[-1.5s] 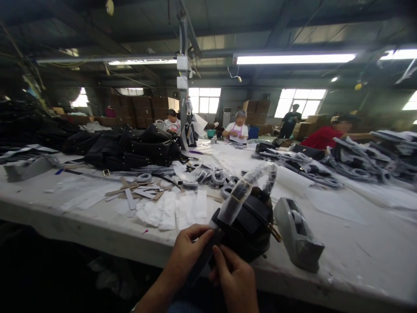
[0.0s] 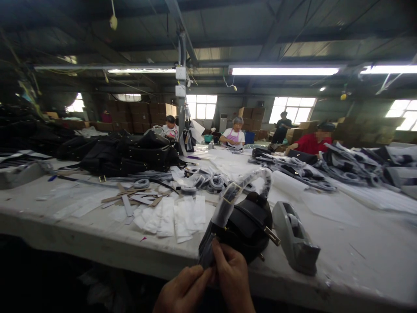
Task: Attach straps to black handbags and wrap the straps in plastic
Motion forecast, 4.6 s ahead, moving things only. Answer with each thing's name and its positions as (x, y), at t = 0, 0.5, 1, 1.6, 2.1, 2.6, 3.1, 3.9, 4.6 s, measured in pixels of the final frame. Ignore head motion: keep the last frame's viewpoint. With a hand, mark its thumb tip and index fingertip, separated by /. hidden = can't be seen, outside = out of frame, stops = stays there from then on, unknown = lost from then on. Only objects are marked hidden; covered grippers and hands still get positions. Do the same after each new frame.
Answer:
black handbag: (241, 229) (242, 230) (247, 229) (243, 236) (242, 235) (241, 234) (245, 233) (243, 236) (244, 239)
translucent plastic sleeve: (207, 255) (200, 270) (211, 253) (213, 250) (212, 251) (211, 252) (210, 258) (213, 261) (214, 265)
left hand: (200, 284)/(212, 269) (186, 304)/(194, 284) (217, 253)/(217, 250) (217, 256)/(210, 244) unknown
right hand: (211, 240)/(212, 265) (216, 239)/(216, 267) (215, 240)/(213, 267) (310, 229)/(306, 233) (326, 228)/(314, 233) (305, 268)/(301, 267) (215, 250)/(215, 274) (217, 263)/(212, 276) (214, 268)/(207, 266)

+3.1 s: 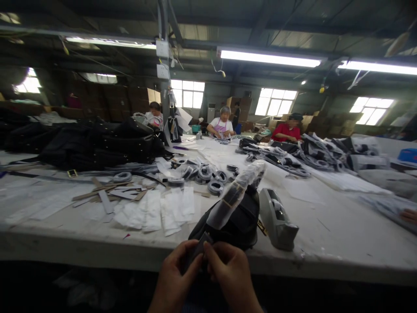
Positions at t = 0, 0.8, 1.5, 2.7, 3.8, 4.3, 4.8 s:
black handbag: (233, 222) (232, 225) (233, 227) (231, 224) (227, 216) stops
left hand: (202, 254)/(201, 245) (202, 256)/(201, 258) (201, 259)/(200, 278) (199, 254)/(199, 272) (210, 247)/(208, 233) (207, 256)/(211, 267) (196, 223)/(200, 219)
right hand: (203, 242)/(204, 265) (206, 254)/(201, 266) (203, 258)/(196, 256) (217, 253)/(198, 254) (240, 133)/(243, 134) (217, 247)/(217, 264) (208, 245)/(202, 249)

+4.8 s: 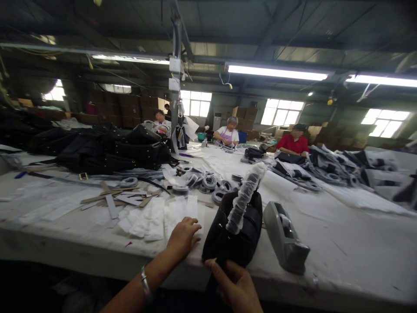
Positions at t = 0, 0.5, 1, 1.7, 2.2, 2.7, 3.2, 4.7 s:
translucent plastic sleeve: (190, 210) (190, 211) (194, 266) (181, 289) (179, 302) (179, 305) (202, 295) (219, 257)
left hand: (199, 235)/(203, 231) (192, 207)/(194, 211) (201, 260)/(201, 245) (189, 273)/(185, 256) (189, 283)/(188, 265) (189, 287)/(189, 266) (220, 270)/(218, 256) (225, 251)/(225, 249)
right hand: (211, 262)/(205, 265) (212, 262)/(206, 263) (208, 268)/(199, 273) (218, 260)/(207, 261) (220, 253)/(214, 247) (220, 254)/(213, 249) (222, 261)/(214, 256) (228, 242)/(226, 263)

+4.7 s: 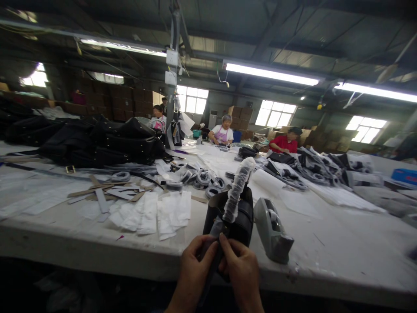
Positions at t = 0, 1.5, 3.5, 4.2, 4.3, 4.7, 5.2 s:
translucent plastic sleeve: (211, 248) (216, 250) hidden (214, 253) (213, 253) (217, 253) (221, 256)
left hand: (217, 242)/(217, 241) (222, 249)/(218, 256) unknown
right hand: (220, 234)/(218, 253) (224, 235)/(225, 263) (285, 244)/(284, 250) (222, 242)/(222, 263) (221, 241)/(222, 263) (229, 252)/(221, 259) (224, 252)/(221, 259)

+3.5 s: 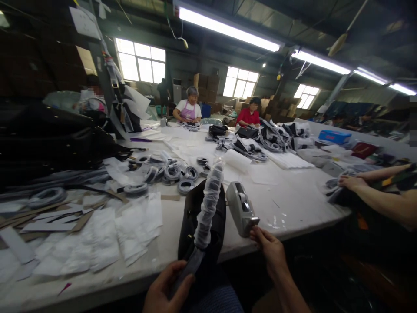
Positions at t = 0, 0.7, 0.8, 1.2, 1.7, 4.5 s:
black handbag: hidden (201, 228) (200, 227) (201, 228) (203, 229) (154, 240)
right hand: (253, 227)/(252, 228) (195, 263)/(198, 281) (194, 260)/(198, 280) (203, 272)/(197, 272) (199, 270)/(197, 272) (197, 108)/(208, 143)

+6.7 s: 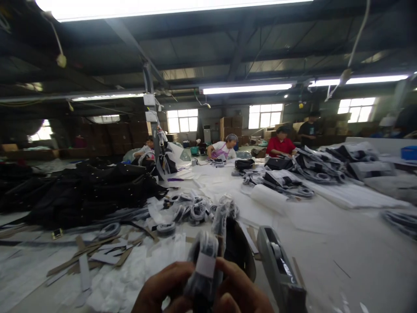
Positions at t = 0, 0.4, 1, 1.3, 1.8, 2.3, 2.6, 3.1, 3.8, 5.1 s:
black handbag: (235, 252) (235, 252) (240, 295) (242, 296) (239, 297) (223, 267) (216, 266) (213, 268) (210, 269) (208, 277)
coiled strap wrapped in plastic: (205, 265) (262, 259) (231, 223) (231, 225) (227, 224) (211, 217) (204, 220) (200, 221) stops
cardboard strip: hidden hidden hidden hidden hidden (245, 244) (245, 244) (239, 239) (229, 228) (196, 225)
left hand: (197, 294)/(202, 275) (196, 243)/(200, 232) (229, 228)/(226, 217) (229, 229)/(222, 216) (228, 228)/(229, 227) (210, 219)/(205, 213) (202, 221)/(199, 217) (198, 223)/(197, 219) (200, 224)/(200, 221) (199, 230)/(183, 209)

